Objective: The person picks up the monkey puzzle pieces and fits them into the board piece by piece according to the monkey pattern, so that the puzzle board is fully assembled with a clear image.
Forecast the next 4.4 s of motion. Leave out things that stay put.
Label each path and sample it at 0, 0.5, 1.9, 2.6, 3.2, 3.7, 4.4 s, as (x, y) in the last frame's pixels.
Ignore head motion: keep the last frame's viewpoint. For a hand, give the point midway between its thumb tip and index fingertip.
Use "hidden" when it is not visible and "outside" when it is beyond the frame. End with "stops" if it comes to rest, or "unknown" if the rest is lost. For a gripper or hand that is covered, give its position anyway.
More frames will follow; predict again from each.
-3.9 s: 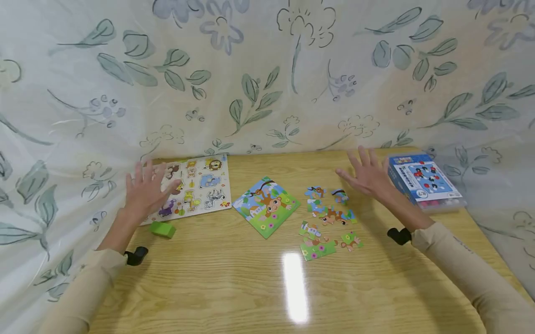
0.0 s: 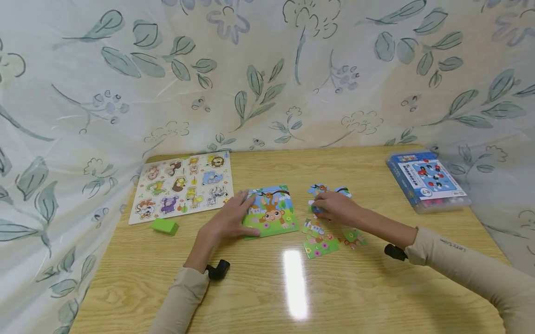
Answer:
blue puzzle piece with green leaves: (314, 206) (313, 207) (256, 199) stops
right hand: (318, 213) (316, 212) (255, 202) (256, 203) (259, 204) (259, 204) (259, 199)

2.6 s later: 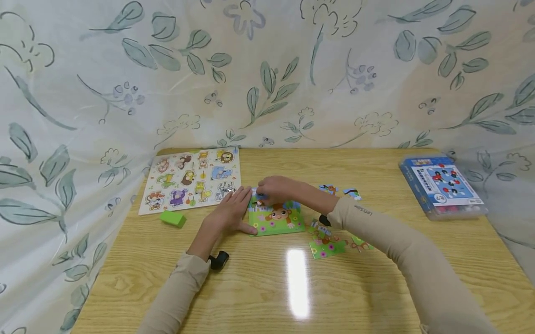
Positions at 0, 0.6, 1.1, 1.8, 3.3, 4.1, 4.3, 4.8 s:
blue puzzle piece with monkey tail: (328, 188) (328, 188) (328, 188) (328, 188) (326, 191) (325, 191) (323, 190) (298, 193)
right hand: (263, 201) (266, 201) (266, 202) (266, 197) (332, 197) (332, 195) (330, 193) (302, 199)

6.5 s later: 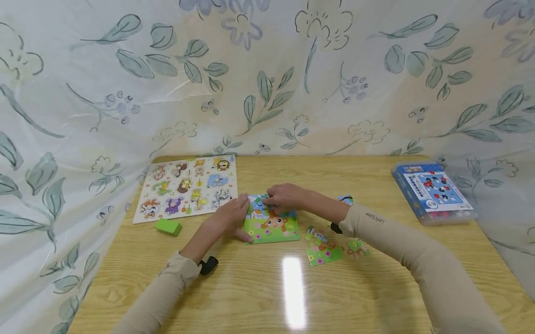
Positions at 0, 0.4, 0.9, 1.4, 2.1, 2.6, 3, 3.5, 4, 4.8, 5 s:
right hand: (270, 207) (268, 207) (267, 207) (266, 208) (267, 208) (274, 209) (275, 209) (276, 211) (277, 212) (344, 213) (350, 212)

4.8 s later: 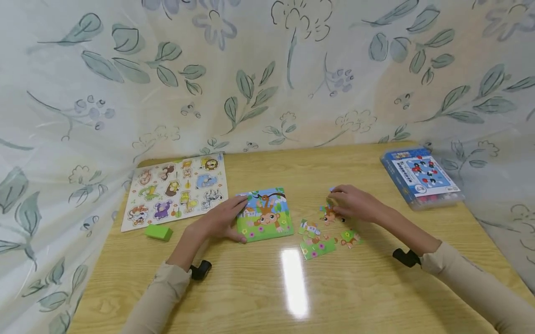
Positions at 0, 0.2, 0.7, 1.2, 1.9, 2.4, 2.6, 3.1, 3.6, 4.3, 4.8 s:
blue corner puzzle piece with branch: (337, 193) (337, 193) (337, 193) (337, 193) (337, 194) (338, 194) (339, 194) (338, 194) (338, 192) (334, 192) (293, 199)
right hand: (334, 204) (339, 203) (341, 207) (342, 203) (340, 201) (343, 201) (344, 201) (344, 198) (344, 199) (339, 194) (297, 202)

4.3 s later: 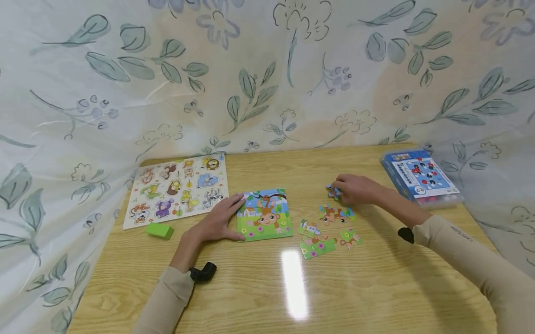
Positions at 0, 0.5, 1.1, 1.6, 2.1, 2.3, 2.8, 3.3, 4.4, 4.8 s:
blue corner puzzle piece with branch: (334, 192) (293, 198) (277, 197) (276, 197) (275, 196) (279, 197) stops
right hand: (339, 194) (297, 201) (280, 200) (279, 200) (275, 200) (278, 204) (315, 211) (327, 217) (315, 235) (315, 233)

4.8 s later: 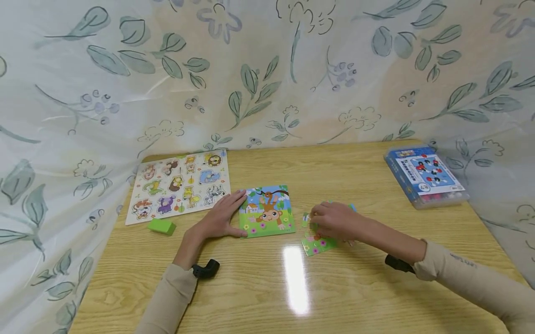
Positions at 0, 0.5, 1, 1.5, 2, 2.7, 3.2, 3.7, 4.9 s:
puzzle piece with white house: (310, 223) (310, 220) (310, 220) (309, 219) (297, 214) (254, 210) stops
right hand: (316, 230) (317, 228) (317, 224) (318, 225) (304, 220) (259, 212) (257, 212) stops

